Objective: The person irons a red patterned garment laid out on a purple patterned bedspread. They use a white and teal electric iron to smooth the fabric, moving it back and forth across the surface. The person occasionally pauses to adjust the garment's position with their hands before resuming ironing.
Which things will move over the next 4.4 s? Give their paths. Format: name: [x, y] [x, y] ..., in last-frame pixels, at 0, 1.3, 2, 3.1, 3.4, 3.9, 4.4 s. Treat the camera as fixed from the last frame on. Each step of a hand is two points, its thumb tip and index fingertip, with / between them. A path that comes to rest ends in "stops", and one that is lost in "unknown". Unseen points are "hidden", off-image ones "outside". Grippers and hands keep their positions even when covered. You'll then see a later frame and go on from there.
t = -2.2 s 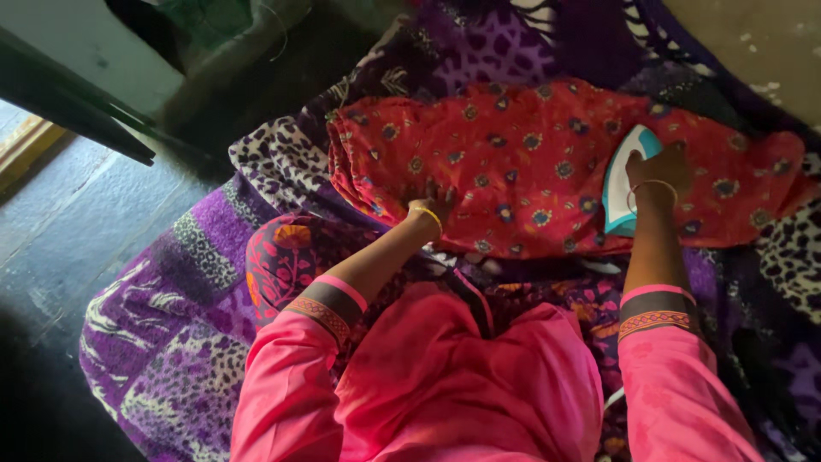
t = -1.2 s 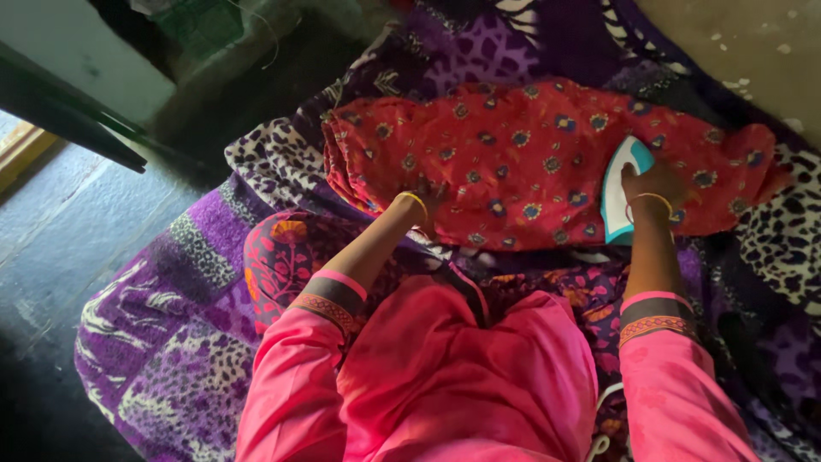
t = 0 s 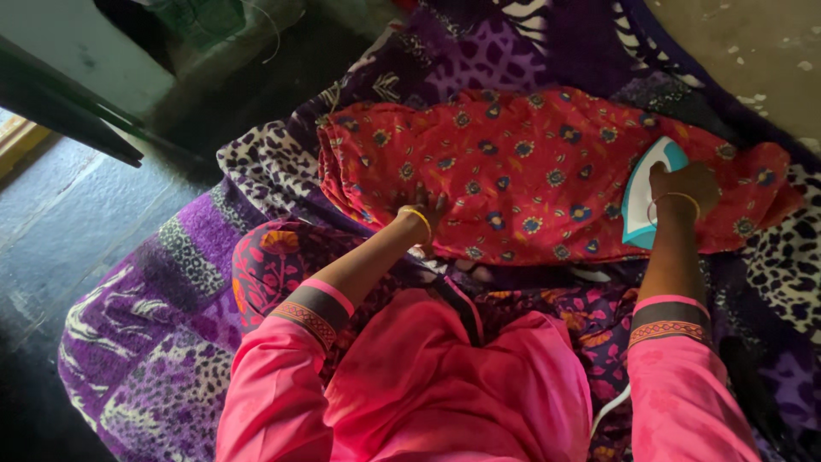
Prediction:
white and teal electric iron: [650, 191] [653, 213] [659, 192] [554, 205] [526, 217] [522, 185] [520, 178]
right hand: [656, 163]/[690, 180] [661, 186]/[691, 202] [668, 167]/[693, 186] [548, 187]/[575, 189] [515, 195]/[541, 188] [514, 161]/[539, 156] [514, 155]/[538, 142]

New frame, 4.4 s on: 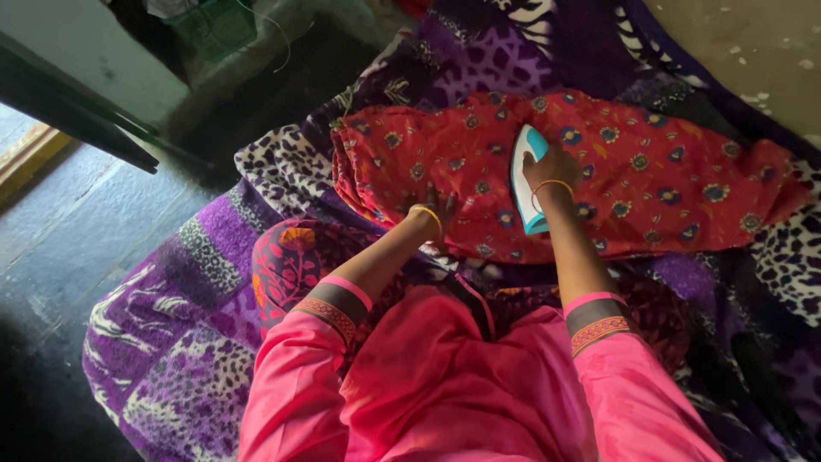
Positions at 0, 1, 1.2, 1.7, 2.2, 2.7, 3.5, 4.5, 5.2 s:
white and teal electric iron: [532, 178] [545, 211] [546, 202] [537, 181] [541, 209] [597, 208] [689, 225] [674, 220] [681, 219]
left hand: [438, 242]/[457, 198] [443, 241]/[457, 190] [443, 244]/[459, 191] [442, 239]/[456, 192] [438, 236]/[458, 192] [438, 236]/[458, 197] [494, 278]/[503, 262] [481, 270]/[484, 263] [435, 212]/[434, 201]
right hand: [526, 155]/[549, 142] [538, 188]/[565, 184] [538, 179]/[561, 173] [530, 157]/[559, 160] [532, 186]/[556, 180] [618, 201]/[613, 206] [745, 242]/[706, 226] [734, 238]/[689, 223] [739, 237]/[688, 231]

